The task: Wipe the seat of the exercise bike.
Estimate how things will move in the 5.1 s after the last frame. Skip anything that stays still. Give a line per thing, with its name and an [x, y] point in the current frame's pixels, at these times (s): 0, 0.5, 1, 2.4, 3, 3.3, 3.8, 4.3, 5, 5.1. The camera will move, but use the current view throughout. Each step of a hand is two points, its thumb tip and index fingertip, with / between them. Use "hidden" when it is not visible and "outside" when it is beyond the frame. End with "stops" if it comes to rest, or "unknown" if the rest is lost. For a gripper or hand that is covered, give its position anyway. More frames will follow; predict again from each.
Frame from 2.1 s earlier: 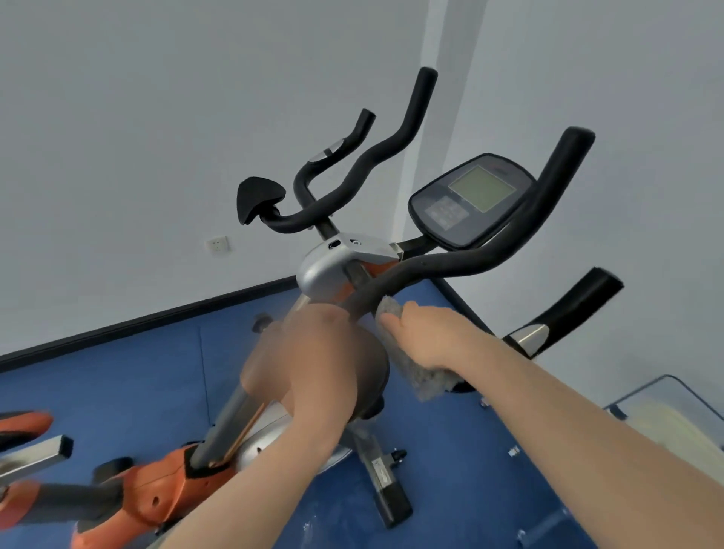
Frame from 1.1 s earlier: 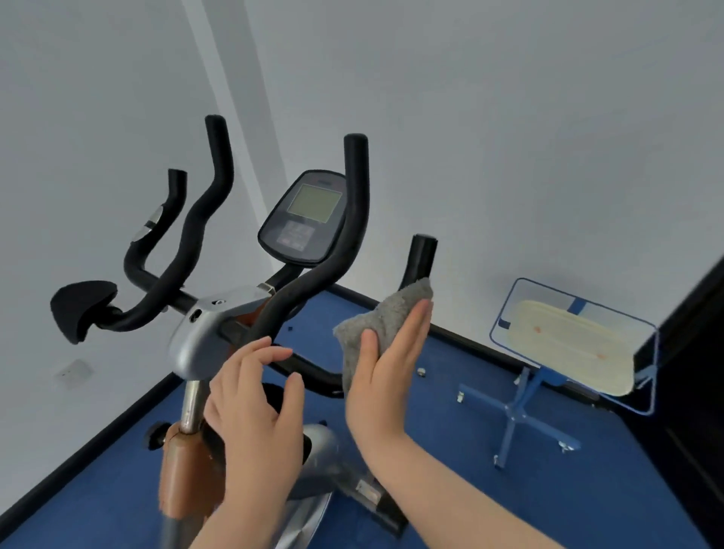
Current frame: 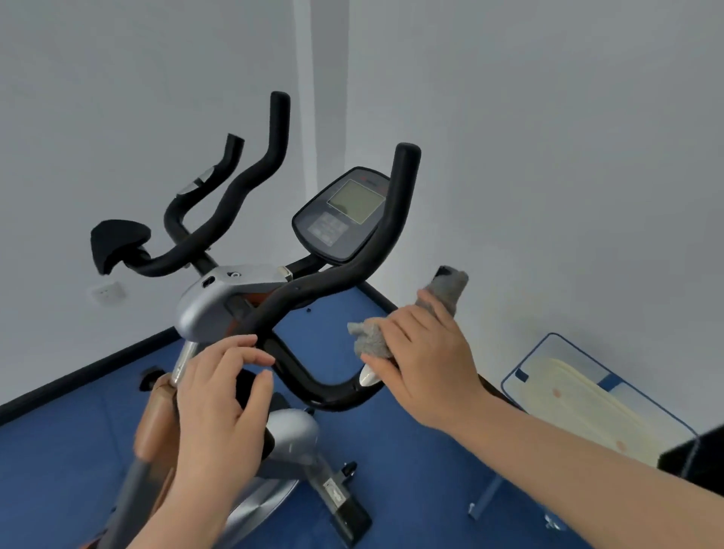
gray cleaning cloth: [407, 317] [355, 364] [352, 374] [370, 371] [417, 296] [418, 266] [415, 292] [417, 290] [430, 268] [433, 263]
left hand: [262, 373]/[274, 362] [260, 375]/[272, 369] [243, 375]/[256, 363] [261, 372]/[269, 353] [385, 322]/[393, 324] [385, 329]/[392, 338] [374, 334]/[381, 353] [376, 330]/[382, 356] [309, 312]/[327, 307] [273, 311]/[290, 307]
right hand: [364, 347]/[378, 331] [339, 366]/[331, 350] [311, 395]/[354, 396] [353, 382]/[353, 356] [417, 269]/[432, 275] [444, 253]/[429, 256] [419, 261]/[429, 282] [417, 260]/[410, 273] [462, 265]/[441, 259] [470, 258]/[445, 265]

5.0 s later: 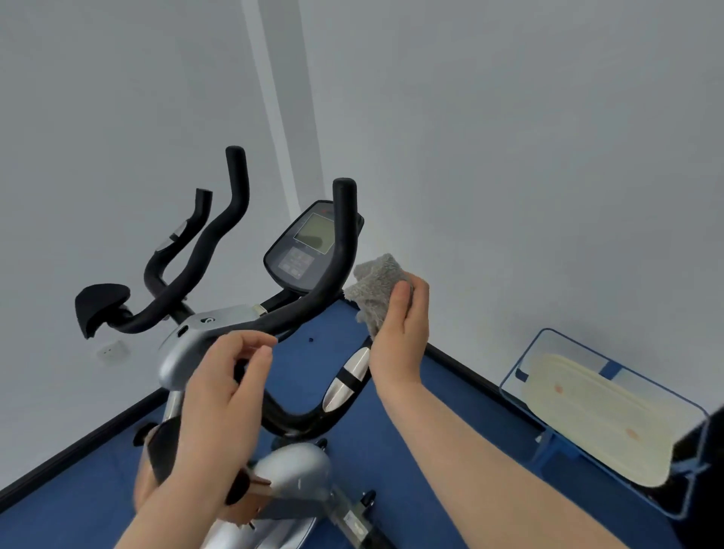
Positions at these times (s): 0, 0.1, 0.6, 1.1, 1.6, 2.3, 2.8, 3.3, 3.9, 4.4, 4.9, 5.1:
gray cleaning cloth: [377, 290] [379, 284] [381, 321] [322, 388] [265, 407] [255, 396] [251, 363] [232, 342] [205, 373] [236, 332] [236, 333] [217, 360]
left hand: [263, 350]/[277, 342] [229, 354]/[244, 347] [241, 398]/[257, 395] [219, 399]/[235, 392] [181, 407]/[187, 407] [182, 405]/[182, 422] [181, 420]/[187, 427] [185, 425]/[189, 439] [181, 426]/[173, 449] [153, 380]/[166, 359] [183, 379]/[199, 369] [182, 380]/[199, 366]
right hand: [405, 282]/[386, 280] [414, 275]/[390, 285] [385, 328]/[403, 295] [318, 425]/[304, 389] [253, 414]/[287, 408] [248, 406]/[264, 380] [239, 361]/[238, 335] [216, 348]/[211, 333] [179, 376]/[174, 373] [229, 330]/[228, 321] [237, 343]/[224, 325] [216, 377]/[204, 360]

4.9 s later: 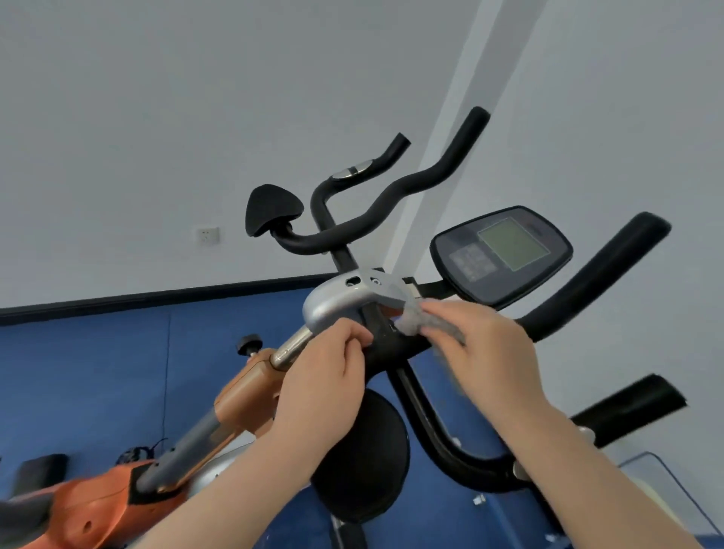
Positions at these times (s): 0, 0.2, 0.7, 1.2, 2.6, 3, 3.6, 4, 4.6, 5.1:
gray cleaning cloth: [427, 321] [401, 341] [435, 356] [416, 395] [402, 385] [414, 383] [513, 440] [588, 419] [647, 400] [556, 435]
left hand: [353, 339]/[372, 337] [354, 341]/[376, 336] [352, 346]/[374, 340] [355, 348]/[375, 343] [327, 366]/[355, 374] [330, 371]/[363, 371] [457, 403]/[469, 413] [453, 414]/[459, 426] [452, 407]/[453, 416] [447, 395]/[446, 405]
right hand: [423, 332]/[417, 305] [393, 359]/[386, 333] [422, 376]/[416, 347] [411, 408]/[396, 377] [412, 395]/[392, 386] [433, 372]/[428, 378] [489, 458]/[489, 427] [561, 421]/[594, 390] [609, 414]/[640, 375] [520, 450]/[533, 402]

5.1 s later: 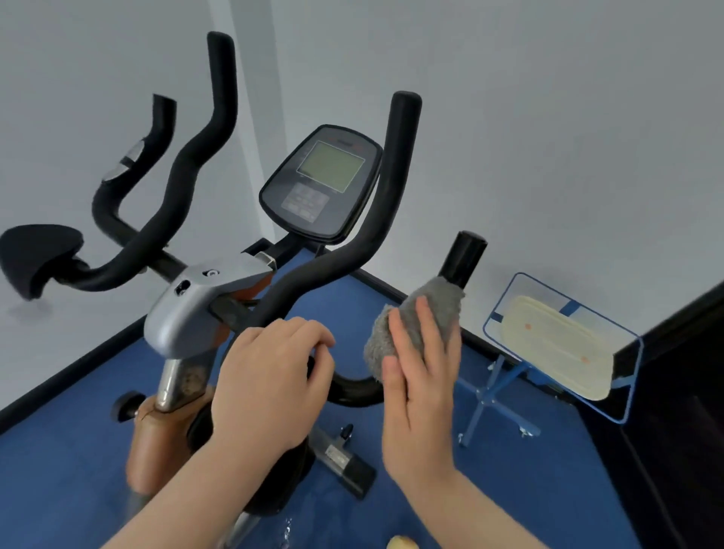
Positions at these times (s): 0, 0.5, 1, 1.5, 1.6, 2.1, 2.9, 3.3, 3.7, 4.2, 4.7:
gray cleaning cloth: [413, 324] [358, 364] [303, 275] [254, 319] [266, 311] [236, 339] [320, 278] [347, 255] [314, 285] [379, 226] [371, 232]
left hand: [319, 345]/[327, 351] [239, 371]/[259, 353] [208, 349]/[219, 331] [211, 362]/[221, 340] [211, 362]/[221, 340] [196, 396]/[201, 376] [173, 301]/[179, 287] [240, 294]/[250, 268] [262, 301]/[271, 272] [263, 300]/[281, 275] [326, 252]/[337, 234]
right hand: [392, 353]/[387, 308] [333, 396]/[320, 362] [294, 266]/[298, 248] [239, 332]/[231, 304] [243, 313]/[236, 283] [227, 367]/[207, 331] [309, 269]/[301, 245] [345, 243]/[338, 217] [320, 288]/[304, 257] [384, 211]/[375, 190] [380, 220]/[363, 204]

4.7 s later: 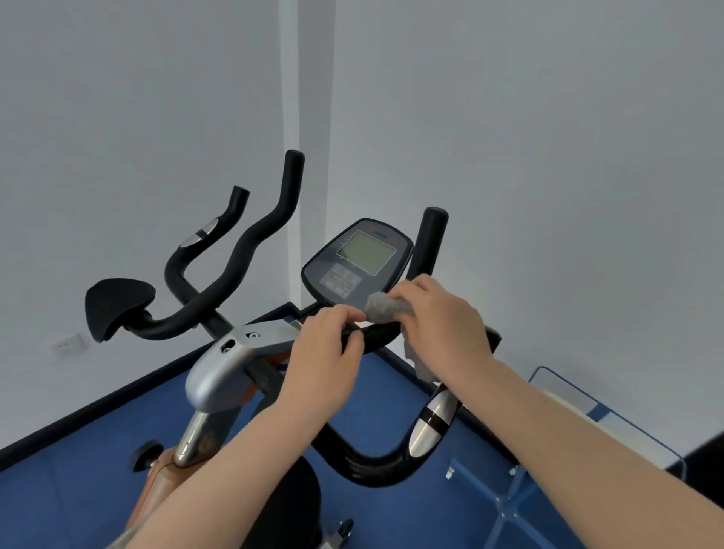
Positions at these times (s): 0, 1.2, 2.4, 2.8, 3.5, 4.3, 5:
gray cleaning cloth: [396, 317] [410, 323] [439, 268] [446, 263] [445, 287] [430, 213] [425, 210]
left hand: [354, 330]/[366, 316] [332, 341]/[347, 324] [386, 266]/[408, 264] [389, 272]/[415, 270] [386, 277]/[410, 276] stops
right hand: [404, 308]/[391, 292] [418, 303]/[414, 288] [436, 283]/[440, 262] [443, 270]/[445, 250] [441, 279]/[452, 265] [418, 206]/[413, 215] [418, 228]/[412, 218]

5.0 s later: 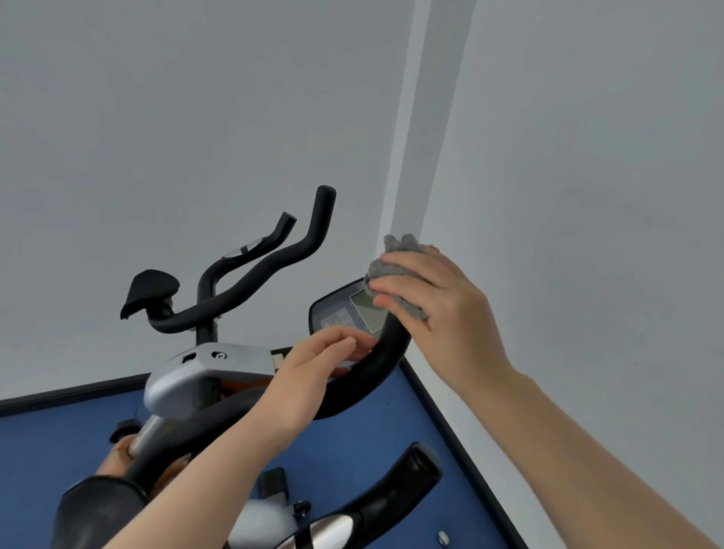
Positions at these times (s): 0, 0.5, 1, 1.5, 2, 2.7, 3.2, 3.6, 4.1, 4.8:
gray cleaning cloth: [397, 272] [394, 312] [374, 337] [299, 412] [330, 392] [265, 392] [206, 420] [293, 393] [207, 411] [346, 386]
left hand: [348, 342]/[375, 349] [322, 389]/[340, 373] [275, 410]/[309, 377] [254, 404]/[284, 373] [180, 453]/[204, 414] [147, 463]/[174, 428] [111, 450]/[158, 431] [131, 451]/[163, 430] [179, 419]/[185, 419] [282, 380]/[305, 376]
right hand: [382, 290]/[379, 277] [383, 328]/[375, 293] [367, 332]/[363, 311] [298, 387]/[285, 383] [331, 371]/[336, 348] [264, 383]/[273, 354] [212, 423]/[207, 379] [292, 389]/[306, 355] [208, 424]/[201, 392] [357, 357]/[367, 330]

